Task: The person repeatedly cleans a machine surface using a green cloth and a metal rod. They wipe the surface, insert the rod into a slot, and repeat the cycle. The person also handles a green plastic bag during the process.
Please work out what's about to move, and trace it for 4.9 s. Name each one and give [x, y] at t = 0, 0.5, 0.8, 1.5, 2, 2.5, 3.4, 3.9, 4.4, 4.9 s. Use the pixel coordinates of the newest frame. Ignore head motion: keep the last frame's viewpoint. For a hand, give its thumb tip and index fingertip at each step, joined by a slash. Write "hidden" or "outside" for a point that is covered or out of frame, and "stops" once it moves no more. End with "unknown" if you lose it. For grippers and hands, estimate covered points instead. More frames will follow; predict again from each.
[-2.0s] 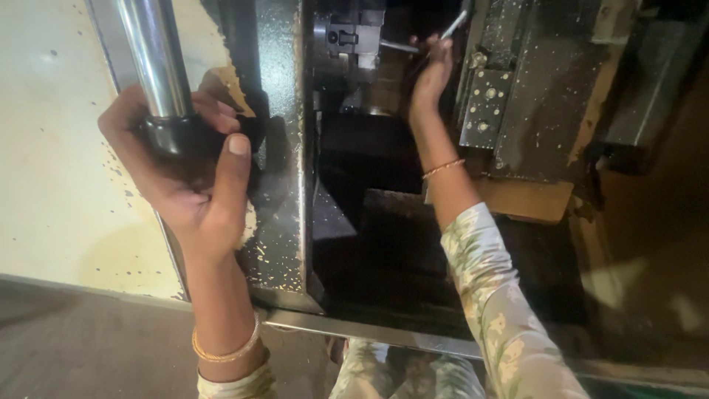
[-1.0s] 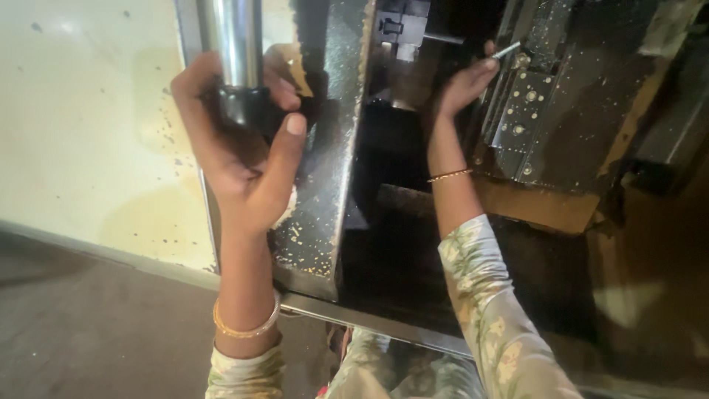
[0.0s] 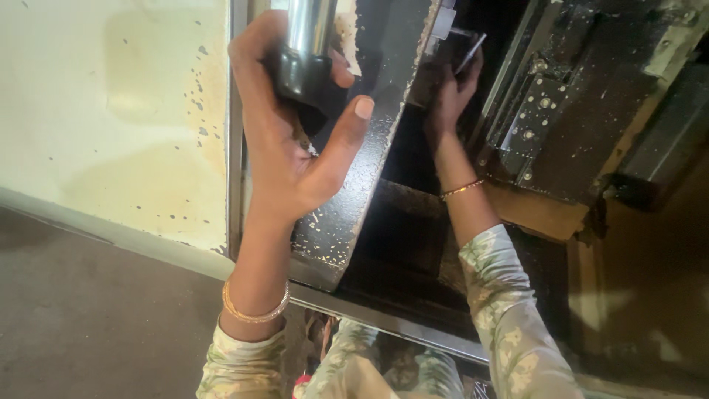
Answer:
sliding machine door with steel handle: [346, 155] [349, 152] [354, 154] [350, 177] [347, 170] [345, 165] [417, 214] [469, 249] stops
shiny metal rod: [470, 54] [469, 54] [498, 31] [394, 271] [578, 379] outside outside outside outside outside
left hand: [367, 106]/[286, 35] [358, 108]/[283, 40] [354, 100]/[297, 41] [368, 95]/[332, 61] unknown
right hand: [444, 62]/[473, 37] [442, 66]/[473, 39] [468, 32]/[474, 34] [396, 206]/[393, 190] [596, 388]/[599, 374] outside outside outside outside outside

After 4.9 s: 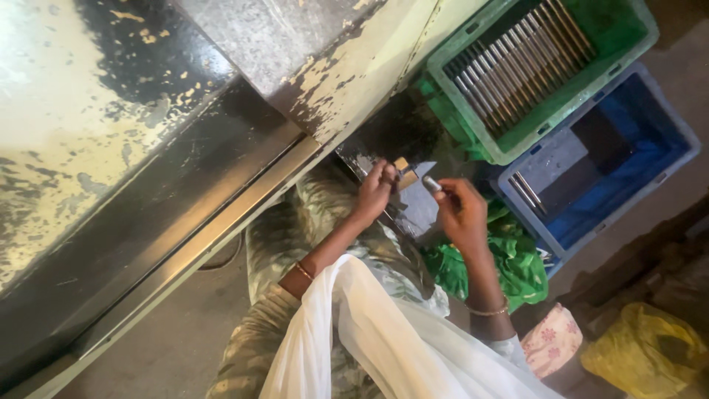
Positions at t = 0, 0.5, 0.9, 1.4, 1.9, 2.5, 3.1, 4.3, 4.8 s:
shiny metal rod: [438, 188] [416, 194] [406, 198] [402, 203] [404, 202] [399, 203] [398, 209] [489, 86] [496, 83]
small dark metal gauge: [403, 174] [388, 184] [389, 187] [393, 192] [385, 178] [392, 190] [381, 171] [428, 182] [428, 182]
left hand: [394, 169]/[392, 173] [381, 160]/[389, 170] [383, 160]/[388, 179] [388, 166]/[394, 183] [375, 152]/[382, 170] [388, 162]/[393, 179] [374, 149]/[378, 165] [390, 190]/[391, 184] [363, 186]/[364, 185]
right hand: [438, 192]/[441, 183] [419, 195]/[416, 189] [413, 198]/[408, 194] [413, 203]/[405, 198] [412, 199]/[403, 199] [416, 206]/[401, 199] [410, 202]/[400, 204] [494, 92]/[491, 74] [510, 97]/[498, 82]

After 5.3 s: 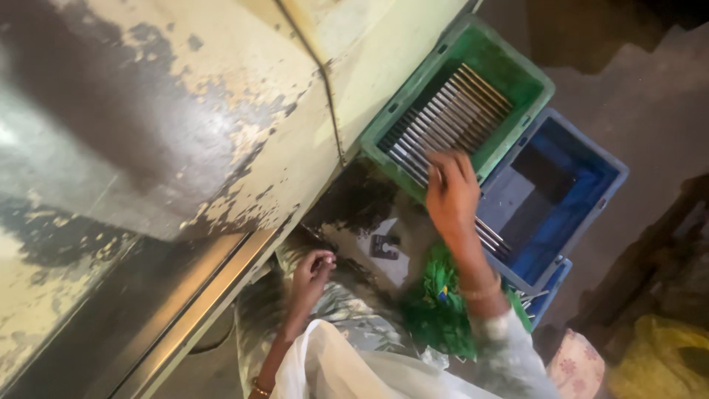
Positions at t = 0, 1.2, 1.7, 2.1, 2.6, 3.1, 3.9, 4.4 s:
green patterned cloth: [445, 305] [456, 299] [449, 302] [436, 293] [396, 265] [399, 262] [420, 292] [394, 249]
left hand: [329, 259]/[330, 255] [275, 313]/[279, 307] [369, 333]/[361, 289] [459, 317]/[452, 278] [404, 263]/[402, 245] [399, 253]/[409, 247] [426, 295]/[438, 265] [412, 252]/[432, 241]
right hand: [432, 170]/[429, 158] [481, 269]/[473, 280] [490, 277]/[485, 265] [473, 283]/[466, 248] [439, 281]/[420, 258] [430, 268]/[412, 248] [466, 255]/[447, 221] [406, 287]/[416, 254]

